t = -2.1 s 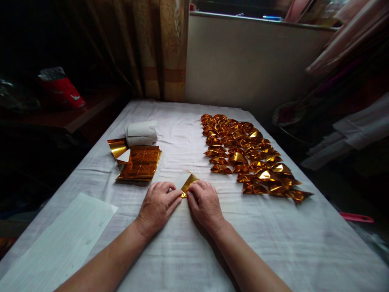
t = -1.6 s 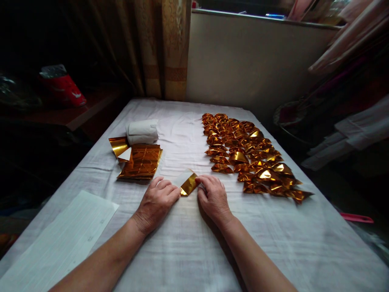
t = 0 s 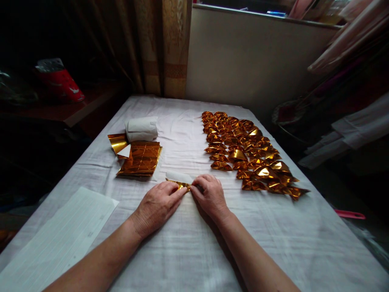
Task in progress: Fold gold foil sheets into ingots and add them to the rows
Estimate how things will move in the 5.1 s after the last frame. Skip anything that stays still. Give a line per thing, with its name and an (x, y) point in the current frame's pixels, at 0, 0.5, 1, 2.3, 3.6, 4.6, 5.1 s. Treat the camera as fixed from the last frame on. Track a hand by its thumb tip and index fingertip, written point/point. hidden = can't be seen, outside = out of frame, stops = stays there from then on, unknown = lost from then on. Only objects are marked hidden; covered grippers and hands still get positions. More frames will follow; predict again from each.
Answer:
gold foil sheet: (182, 182) (182, 182) (180, 183) (183, 190) (183, 182) stops
left hand: (180, 198)/(188, 190) (181, 201)/(187, 194) (180, 199)/(185, 192) (177, 193)/(176, 190) (174, 184)/(174, 179) stops
right hand: (192, 185)/(192, 187) (192, 185)/(192, 186) (189, 191)/(184, 188) (187, 194)/(187, 190) (193, 181)/(191, 184) (192, 183)/(189, 181) (179, 202)/(181, 181)

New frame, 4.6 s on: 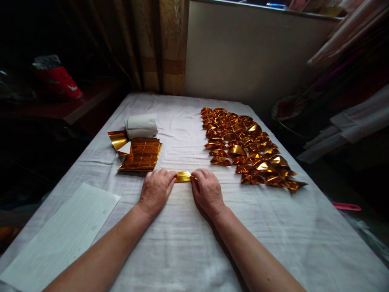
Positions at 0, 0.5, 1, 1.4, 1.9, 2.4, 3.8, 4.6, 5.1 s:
left hand: (174, 178)/(176, 175) (174, 178)/(175, 176) (180, 186)/(185, 176) (184, 199)/(185, 178) (172, 199)/(175, 182) (177, 180)/(175, 176) (179, 182)/(180, 178) (178, 181)/(178, 182) (183, 191)/(181, 187)
right hand: (193, 178)/(189, 176) (180, 196)/(181, 176) (186, 194)/(189, 175) (187, 194)/(189, 174) unknown

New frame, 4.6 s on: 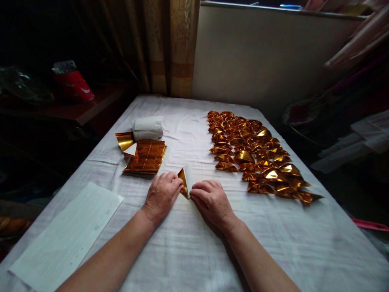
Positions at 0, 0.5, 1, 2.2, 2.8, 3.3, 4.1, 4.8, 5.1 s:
gold foil sheet: (185, 182) (184, 181) (184, 182) (188, 185) (188, 184) (186, 186) (185, 185) (180, 190) (180, 190)
left hand: (181, 185)/(181, 186) (186, 196)/(184, 192) (188, 197)/(184, 193) (178, 197)/(179, 197) (178, 194)/(181, 196) (181, 194)/(175, 193) (187, 195)/(178, 189) (169, 185)/(170, 181) (160, 192)/(166, 196)
right hand: (192, 194)/(189, 194) (192, 192)/(192, 191) (191, 192)/(192, 191) (200, 184)/(198, 174) (202, 183)/(196, 180) (194, 197)/(191, 196) (194, 191)/(195, 189) (196, 190)/(192, 193) (196, 191)/(190, 193)

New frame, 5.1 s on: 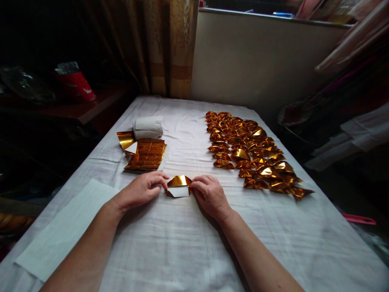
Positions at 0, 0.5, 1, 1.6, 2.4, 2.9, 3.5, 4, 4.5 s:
gold foil sheet: (179, 186) (180, 186) (180, 184) (180, 184) (180, 181) (180, 180) (182, 180) (181, 180) (186, 180)
left hand: (160, 188)/(166, 192) (170, 193)/(171, 192) (172, 193)/(172, 192) (172, 187)/(172, 189) (173, 185)/(172, 186) (172, 182)/(171, 180) (171, 181)/(170, 180) (171, 181)/(170, 180) (186, 193)/(189, 179)
right hand: (195, 187)/(189, 189) (190, 197)/(188, 188) (186, 192)/(188, 187) (189, 190)/(187, 187) (190, 184)/(190, 186) (189, 180)/(191, 185) (190, 182)/(187, 179) (184, 197)/(185, 178) (187, 197)/(188, 178)

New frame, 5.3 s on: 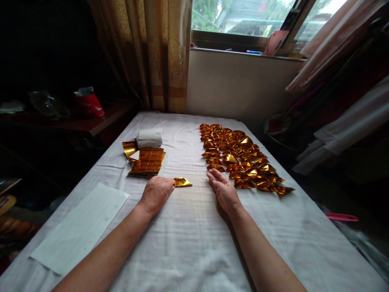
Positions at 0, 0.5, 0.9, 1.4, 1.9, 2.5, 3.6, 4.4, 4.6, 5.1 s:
right hand: (211, 180)/(210, 169) (199, 183)/(196, 176) (187, 184)/(185, 179) (189, 184)/(184, 181) (189, 184)/(184, 180) (189, 183)/(188, 187) (187, 185)/(186, 189) stops

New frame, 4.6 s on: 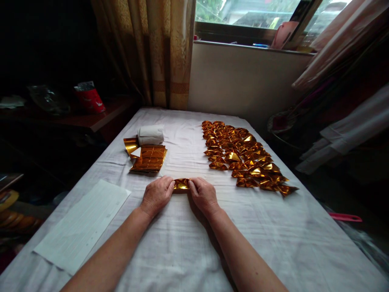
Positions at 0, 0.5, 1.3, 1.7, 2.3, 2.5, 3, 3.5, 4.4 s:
gold foil sheet: (181, 186) (181, 187) (179, 187) (181, 189) (182, 184) (182, 183) (196, 176) (220, 174) (220, 172)
left hand: (172, 182)/(172, 186) (173, 184)/(174, 187) (172, 182)/(173, 184) (172, 182)/(174, 186) (173, 183)/(171, 189) (173, 183)/(173, 187) (179, 185)/(177, 186) (176, 185)/(175, 190) (175, 185)/(175, 190)
right hand: (189, 182)/(186, 184) (189, 182)/(186, 185) (187, 185)/(186, 190) (187, 184)/(186, 191) (191, 182)/(189, 185) (190, 183)/(187, 186) (206, 176)/(203, 175) (231, 175)/(228, 175) (229, 173)/(229, 169)

